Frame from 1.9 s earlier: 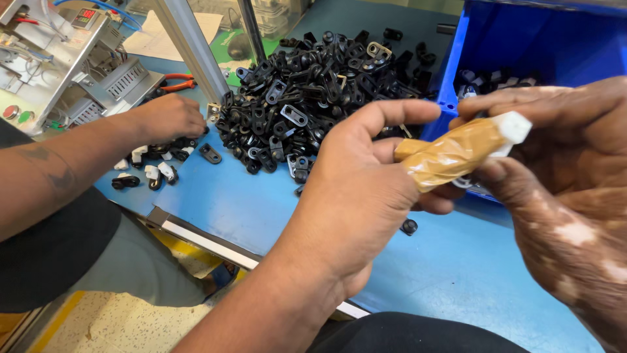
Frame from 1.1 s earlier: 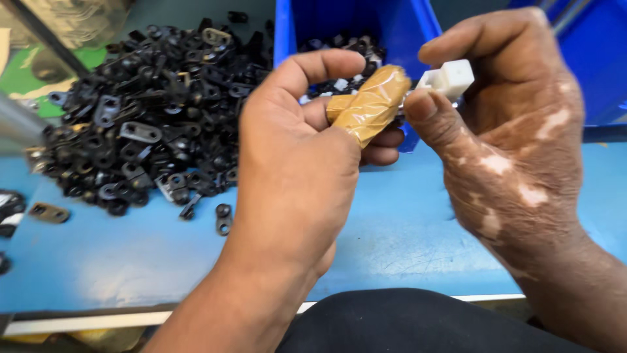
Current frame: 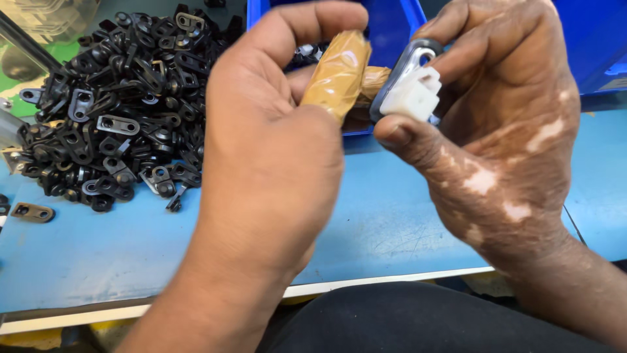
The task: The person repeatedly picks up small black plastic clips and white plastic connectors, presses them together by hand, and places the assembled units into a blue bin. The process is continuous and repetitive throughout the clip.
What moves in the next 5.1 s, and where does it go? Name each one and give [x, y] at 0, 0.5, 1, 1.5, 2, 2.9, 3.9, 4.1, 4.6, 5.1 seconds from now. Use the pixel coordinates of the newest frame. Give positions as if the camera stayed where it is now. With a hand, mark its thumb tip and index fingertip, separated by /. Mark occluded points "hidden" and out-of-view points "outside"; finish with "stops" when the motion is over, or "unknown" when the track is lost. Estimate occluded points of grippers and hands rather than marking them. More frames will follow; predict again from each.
white plastic connector: [411, 96] [362, 2] hidden hidden hidden hidden hidden hidden hidden hidden
black oval clip: [402, 71] outside hidden hidden hidden hidden hidden hidden hidden hidden
bunch of white connectors: hidden [466, 147] [459, 113] [431, 137] [424, 160] [395, 174] [373, 176] [372, 169] [377, 159] [405, 165]
handful of black clips: hidden hidden [254, 177] [254, 177] [254, 177] [265, 179] [262, 189] [260, 173] [250, 177] [248, 177]
left hand: [357, 70]/[359, 38] [278, 139]/[298, 142] [264, 197]/[240, 170] [268, 191]/[243, 167] [281, 175]/[256, 149] [291, 177]/[280, 160] [275, 171]/[261, 157] [294, 154]/[269, 117] [263, 160]/[250, 136] [255, 163]/[255, 157]
right hand: [388, 144]/[450, 88] [328, 28]/outside [453, 124]/[478, 114] [419, 55]/[430, 30] [405, 120]/[408, 105] [404, 210]/[433, 142] [362, 227]/[370, 168] [338, 223]/[344, 158] [308, 195]/[312, 157] [310, 176]/[310, 155]

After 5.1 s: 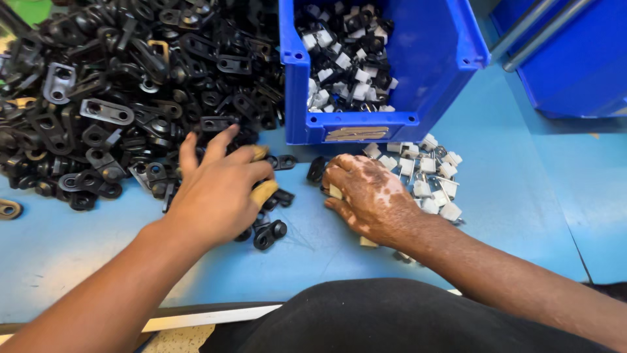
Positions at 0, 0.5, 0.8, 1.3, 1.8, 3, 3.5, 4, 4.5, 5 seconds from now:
white plastic connector: hidden [368, 197] [397, 198] [359, 259] [399, 194] [444, 126] [409, 165] [457, 150] [514, 145] [457, 189]
black oval clip: hidden [315, 205] [257, 191] [273, 270] [379, 219] [422, 142] [392, 197] [417, 203] [425, 182] [424, 208]
handful of black clips: [261, 196] [263, 206] [283, 237] stops
left hand: [273, 187]/[272, 178] [317, 227]/[311, 191] [279, 197]/[244, 174] [288, 274]/[271, 243] [350, 201]/[368, 198] [427, 164]/[414, 112] [380, 177]/[372, 143] [379, 191]/[352, 147] [389, 181]/[336, 133] [401, 178]/[363, 125]
right hand: [330, 203]/[331, 180] [357, 209]/[351, 192] [386, 215]/[379, 197] [365, 277]/[354, 249] [404, 207]/[397, 176] [447, 154]/[433, 112] [411, 183]/[409, 137] [447, 209]/[468, 118] [453, 171]/[451, 136] [453, 233]/[452, 172]

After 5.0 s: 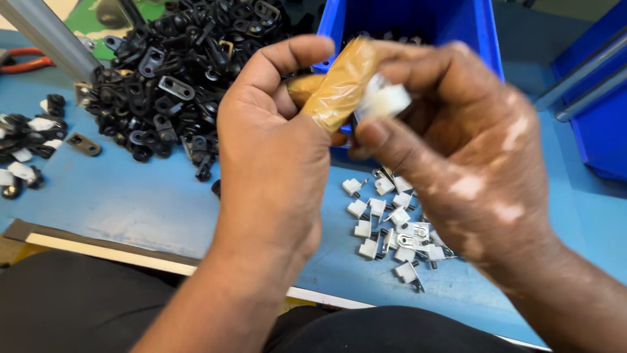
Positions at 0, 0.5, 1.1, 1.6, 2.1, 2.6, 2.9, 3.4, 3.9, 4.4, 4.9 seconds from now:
white plastic connector: [384, 101] [409, 118] [429, 116] hidden hidden hidden hidden hidden hidden hidden hidden
black oval clip: [357, 116] [397, 92] [402, 111] hidden hidden hidden hidden hidden hidden hidden hidden
white plastic connector: [352, 186] [352, 186] [352, 186] [356, 175] [365, 166] [366, 137] [372, 126] [374, 85] [379, 102] [359, 65] [384, 88]
black oval clip: hidden hidden hidden [284, 232] [302, 185] [337, 148] [351, 140] [349, 89] [345, 123] [344, 94] [359, 139]
left hand: [344, 90]/[324, 49] [361, 94]/[365, 67] [322, 113]/[348, 109] [289, 238]/[282, 218] [307, 185]/[316, 175] [322, 155]/[341, 164] [338, 129]/[355, 130] [348, 122]/[341, 78] [319, 113]/[344, 118] [346, 119]/[325, 58] [358, 83]/[350, 45]
right hand: [359, 113]/[377, 81] [376, 147]/[431, 99] [417, 134]/[439, 80] [367, 209]/[352, 190] [365, 180]/[368, 164] [370, 159]/[369, 128] [376, 141]/[369, 116] [371, 106]/[374, 76] [389, 123]/[382, 84] [364, 95]/[362, 69] [375, 123]/[403, 80]

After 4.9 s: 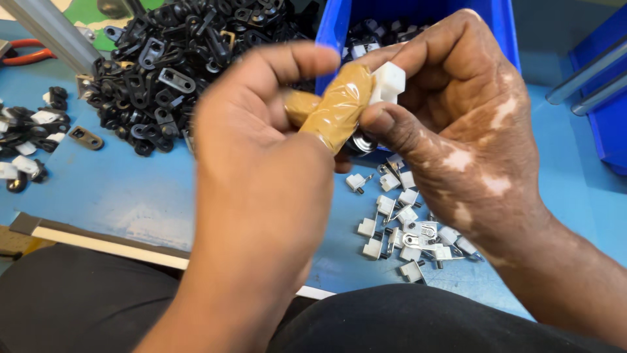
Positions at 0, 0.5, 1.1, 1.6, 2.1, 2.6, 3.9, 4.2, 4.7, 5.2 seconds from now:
white plastic connector: [387, 84] [431, 66] [433, 62] [402, 132] [409, 113] [406, 55] hidden hidden hidden hidden
black oval clip: [360, 137] [375, 93] [379, 72] [386, 81] [394, 92] [407, 35] hidden hidden hidden hidden
white plastic connector: [355, 181] [355, 181] [355, 181] [355, 181] [355, 181] [355, 181] [373, 102] [376, 112] [378, 69] [401, 65]
black oval clip: hidden hidden hidden hidden hidden hidden [332, 114] [347, 120] [358, 87] [363, 118]
left hand: [359, 77]/[352, 35] [363, 81]/[360, 36] [335, 125]/[319, 97] [387, 99]/[379, 43] [366, 104]/[367, 69] [298, 142]/[289, 137] [317, 112]/[343, 127] [323, 114]/[353, 127] [371, 79]/[350, 8] [351, 87]/[351, 77]
right hand: [377, 120]/[408, 73] [389, 99]/[414, 61] [380, 58]/[387, 46] [366, 175]/[430, 102] [383, 157]/[430, 97] [406, 97]/[445, 32] [381, 118]/[388, 83] [388, 121]/[383, 87] [380, 93]/[384, 61] [376, 106]/[421, 48]

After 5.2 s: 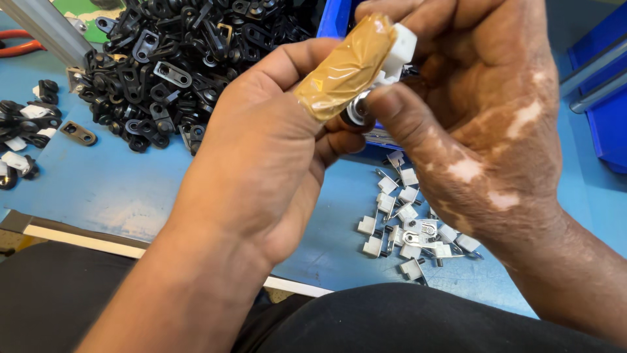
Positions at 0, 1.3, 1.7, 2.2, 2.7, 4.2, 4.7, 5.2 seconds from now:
white plastic connector: [397, 51] outside [388, 23] [410, 80] [407, 41] hidden hidden hidden
black oval clip: [359, 110] [371, 16] [381, 40] [393, 65] [404, 25] hidden hidden hidden
white plastic connector: hidden hidden hidden [383, 177] [383, 177] [374, 104] [363, 96] [347, 97]
black oval clip: hidden hidden hidden hidden hidden [331, 152] [327, 141] [320, 119]
left hand: [346, 78]/[346, 68] [335, 63]/[313, 13] [338, 40]/outside [351, 71]/[364, 24] [292, 135]/[290, 125] [314, 141]/[321, 115] [309, 121]/[322, 112] [303, 123]/[328, 130]
right hand: [372, 97]/[418, 35] outside/[400, 16] [371, 61]/[388, 21] [373, 131]/[442, 73] [426, 91]/[441, 35] [366, 138]/[365, 116] [358, 129]/[350, 109] [362, 136]/[358, 98]

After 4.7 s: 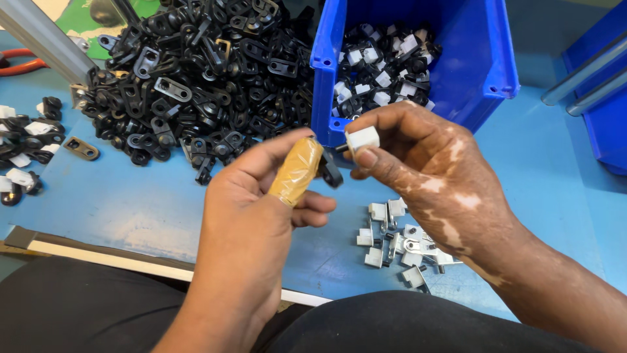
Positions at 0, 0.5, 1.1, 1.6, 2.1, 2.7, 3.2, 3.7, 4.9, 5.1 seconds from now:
white plastic connector: [362, 140] [348, 157] [362, 126] hidden hidden hidden hidden [366, 161] [368, 136] [360, 139]
black oval clip: [328, 169] [321, 148] [340, 126] [375, 144] [378, 99] [349, 87] [381, 80] [364, 122] [359, 114] [354, 118]
left hand: [310, 151]/[322, 139] [304, 153]/[329, 158] [325, 134]/[314, 87] [346, 161]/[345, 119] [356, 73]/[336, 29] [334, 81]/[314, 38] [343, 87]/[344, 50] [334, 131]/[345, 109] [315, 188]/[356, 156] [306, 151]/[341, 138]
right hand: [358, 157]/[350, 136] [363, 167]/[357, 131] [369, 143]/[377, 92] [382, 143]/[421, 98] [409, 88]/[414, 74] [372, 75]/[383, 84] [342, 165]/[393, 104] [352, 176]/[392, 114] [346, 163]/[377, 122] [332, 153]/[364, 110]

